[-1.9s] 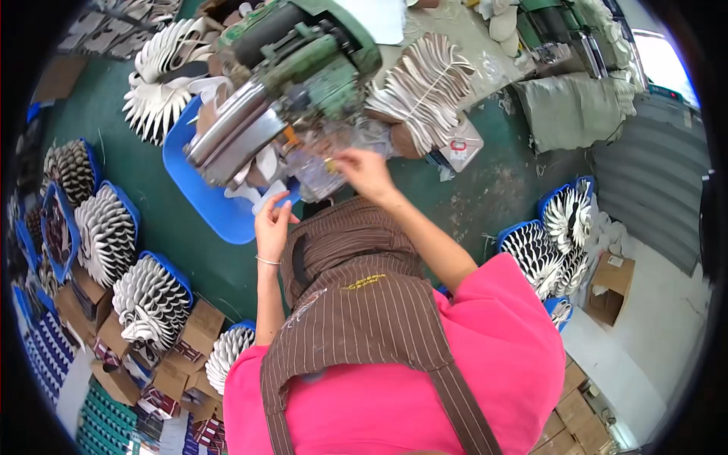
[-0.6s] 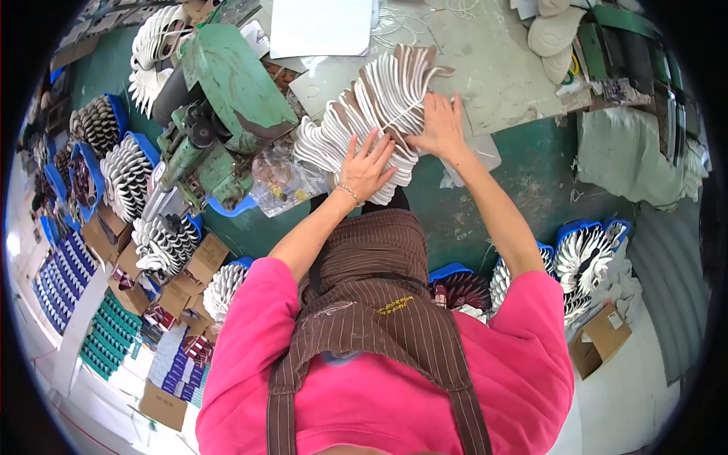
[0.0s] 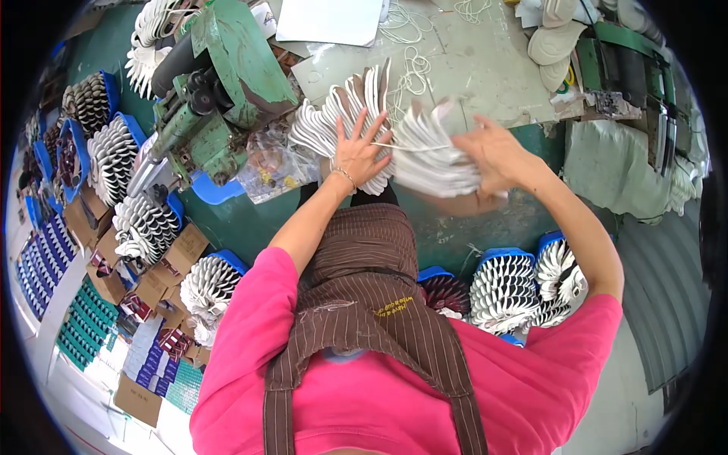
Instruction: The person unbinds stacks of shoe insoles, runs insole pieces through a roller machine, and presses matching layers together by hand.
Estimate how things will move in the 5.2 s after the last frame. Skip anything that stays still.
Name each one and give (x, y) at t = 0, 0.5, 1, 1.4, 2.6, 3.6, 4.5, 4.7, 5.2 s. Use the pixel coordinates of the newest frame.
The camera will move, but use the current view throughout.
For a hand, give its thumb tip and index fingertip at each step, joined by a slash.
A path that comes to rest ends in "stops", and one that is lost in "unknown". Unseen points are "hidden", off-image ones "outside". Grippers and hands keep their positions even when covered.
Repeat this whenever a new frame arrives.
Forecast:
stack of brown and white insoles: (441, 157) (345, 175) (192, 272) (179, 285) (167, 264) (162, 255) (172, 252) (174, 254) (162, 248)
left hand: (390, 155)/(390, 133) (290, 241)/(333, 187) (195, 320)/(178, 276) (178, 330)/(163, 296) (163, 304)/(155, 268) (147, 288)/(148, 261) (157, 289)/(156, 256) (163, 289)/(158, 255) (151, 284)/(150, 252)
right hand: (486, 191)/(461, 143) (366, 261)/(384, 159) (189, 308)/(182, 273) (155, 279)/(153, 273) (152, 274)/(159, 269) (171, 202)/(177, 203) (145, 244)/(148, 240) (152, 250)/(153, 245) (149, 255)/(147, 243)

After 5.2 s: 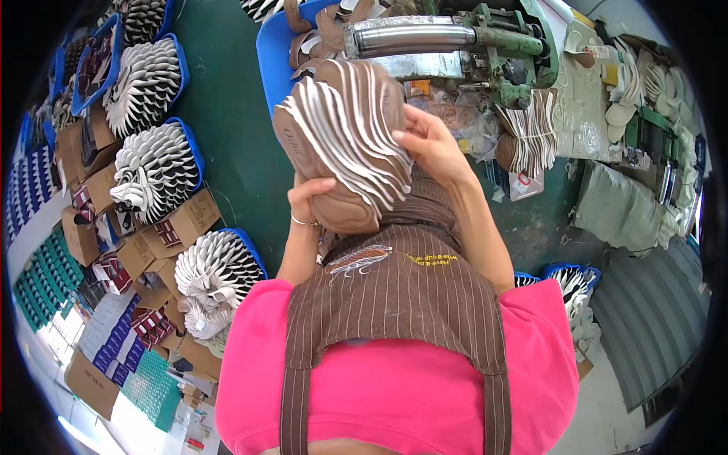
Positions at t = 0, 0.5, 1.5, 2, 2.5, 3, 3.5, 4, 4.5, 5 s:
stack of brown and white insoles: (344, 142) (333, 146) (313, 155) (302, 142) (308, 140) (354, 156) (356, 151) (358, 147) (361, 147) (366, 145)
brown insole: hidden (414, 112) (407, 141) (396, 156) (418, 79) hidden hidden hidden hidden hidden
brown insole: hidden hidden hidden hidden hidden hidden (406, 100) (390, 22) hidden hidden
right hand: (393, 126)/(378, 111) (410, 88)/(403, 92) (456, 135)/(442, 126) (421, 170)/(414, 155) (433, 112)/(423, 109) (398, 110)/(385, 102) (419, 82)/(421, 75) (400, 96)/(396, 100) (423, 71)/(415, 83) (423, 76)/(422, 83)

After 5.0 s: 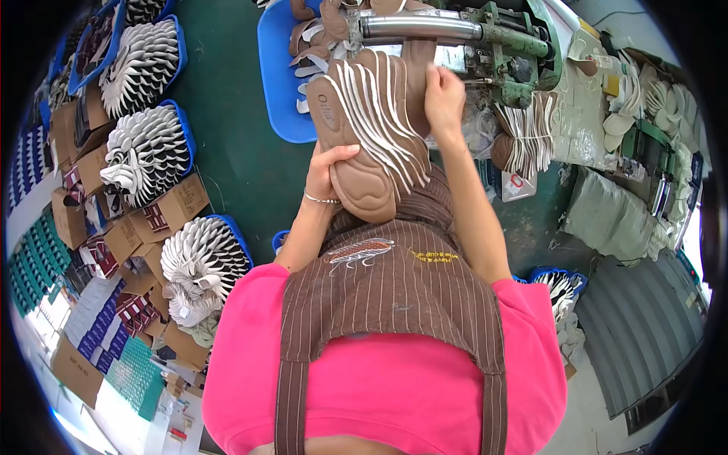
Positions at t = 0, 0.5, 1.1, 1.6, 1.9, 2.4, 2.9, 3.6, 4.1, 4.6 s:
stack of brown and white insoles: (364, 131) (365, 132) (355, 130) (363, 129) (362, 125) (370, 126) (372, 121) (365, 116) stops
brown insole: hidden hidden hidden hidden hidden hidden hidden hidden (387, 89) (417, 95)
left hand: (353, 147)/(356, 115) (359, 146)/(359, 119) (358, 143)/(355, 115) (361, 143)/(354, 115) (362, 137)/(356, 113) (362, 132)/(357, 113) (373, 132)/(367, 112) (369, 128)/(362, 113) (362, 121)/(359, 105) (365, 121)/(363, 108)
right hand: (426, 68)/(424, 74) (422, 62)/(416, 69) (395, 101)/(393, 112) (415, 92)/(410, 93) (408, 103)/(401, 109) (422, 91)/(414, 97) (421, 75)/(412, 85) (429, 84)/(423, 95) (404, 109)/(397, 107) (427, 86)/(418, 90)

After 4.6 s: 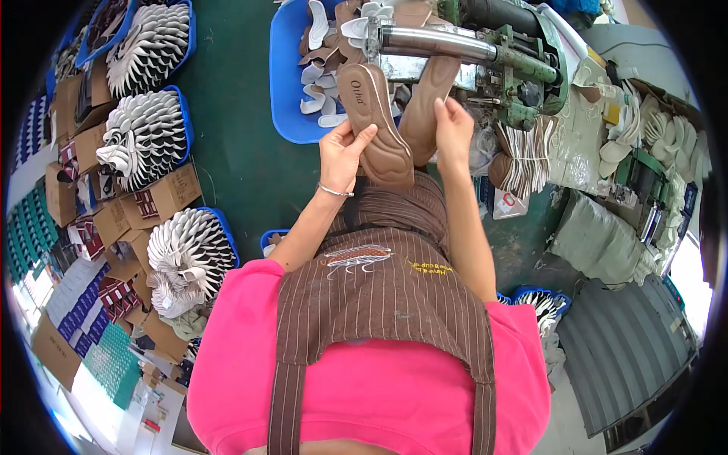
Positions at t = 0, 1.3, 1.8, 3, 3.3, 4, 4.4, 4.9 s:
brown insole: hidden (432, 139) (452, 134) (428, 97) (424, 32) (424, 32) (424, 32) (248, 30)
left hand: (375, 128)/(374, 115) (383, 90)/(357, 42) (465, 48)/(465, 11) (325, 78)/(314, 82) (350, 116)/(338, 112) (379, 115)/(350, 108) (474, 87)/(492, 55) (220, 46)/(214, 46)
right hand: (438, 100)/(428, 104) (436, 147)/(433, 135) (444, 159)/(441, 152) (425, 106)/(423, 106) (415, 125)/(410, 125) (527, 173)/(551, 154) stops

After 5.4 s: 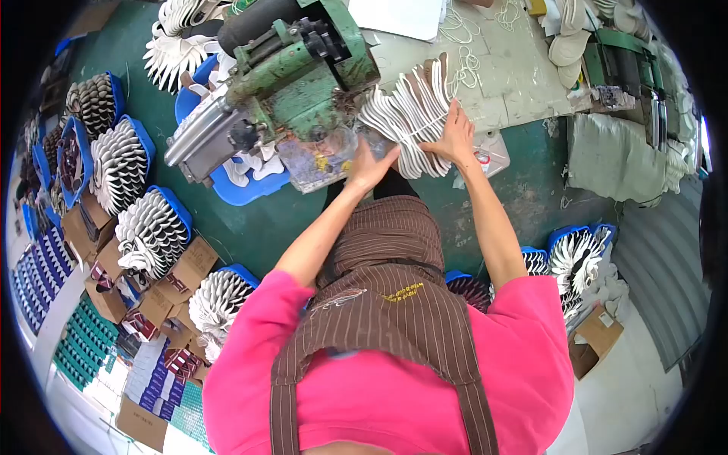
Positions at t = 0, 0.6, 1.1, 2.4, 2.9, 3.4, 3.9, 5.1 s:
stack of brown and white insoles: (414, 119) (469, 144) (495, 173) (200, 269) (197, 259) (210, 253) (204, 261) (176, 273)
brown insole: hidden hidden hidden hidden hidden (213, 195) (208, 162) hidden
left hand: (398, 151)/(360, 130) (408, 125)/(358, 111) (453, 176)/(466, 138) (198, 288)/(194, 255) (197, 275)/(195, 243) (202, 274)/(199, 241) (199, 273)/(197, 242) (190, 304)/(165, 260)
right hand: (425, 144)/(458, 100) (479, 174)/(491, 120) (498, 223)/(525, 161) (210, 186)/(215, 186) (229, 187)/(237, 188) (219, 204)/(223, 207) (211, 160)/(227, 160) (192, 255)/(193, 249)

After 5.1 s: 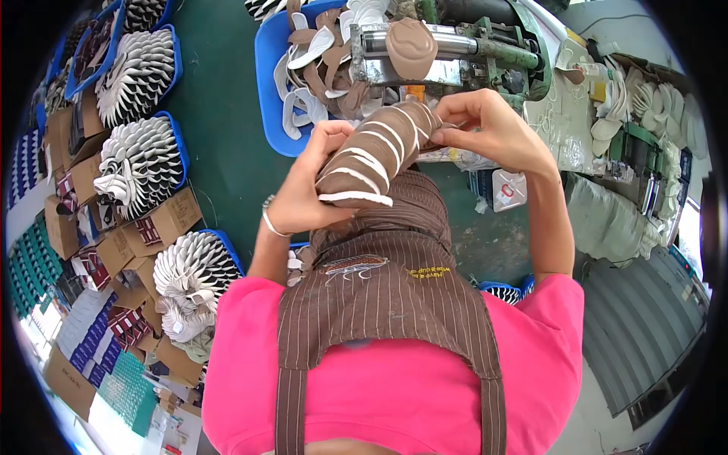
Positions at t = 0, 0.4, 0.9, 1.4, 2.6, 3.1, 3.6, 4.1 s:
stack of brown and white insoles: (373, 154) (338, 156) (268, 161) (287, 159) (334, 139) (357, 148) (365, 151) (366, 161)
brown insole: hidden hidden hidden hidden hidden (392, 101) (412, 115) (415, 124)
left hand: (362, 210)/(355, 129) (329, 207)/(313, 136) (271, 199)/(252, 152) (299, 205)/(268, 145) (319, 143)/(323, 113) (356, 151)/(355, 120) (375, 180)/(353, 121) (378, 194)/(350, 133)
right hand: (444, 139)/(442, 134) (433, 87)/(437, 94) outside (328, 115)/(328, 108) (400, 91)/(389, 102) (397, 131)/(390, 127) (415, 121)/(416, 109) (434, 102)/(429, 101)

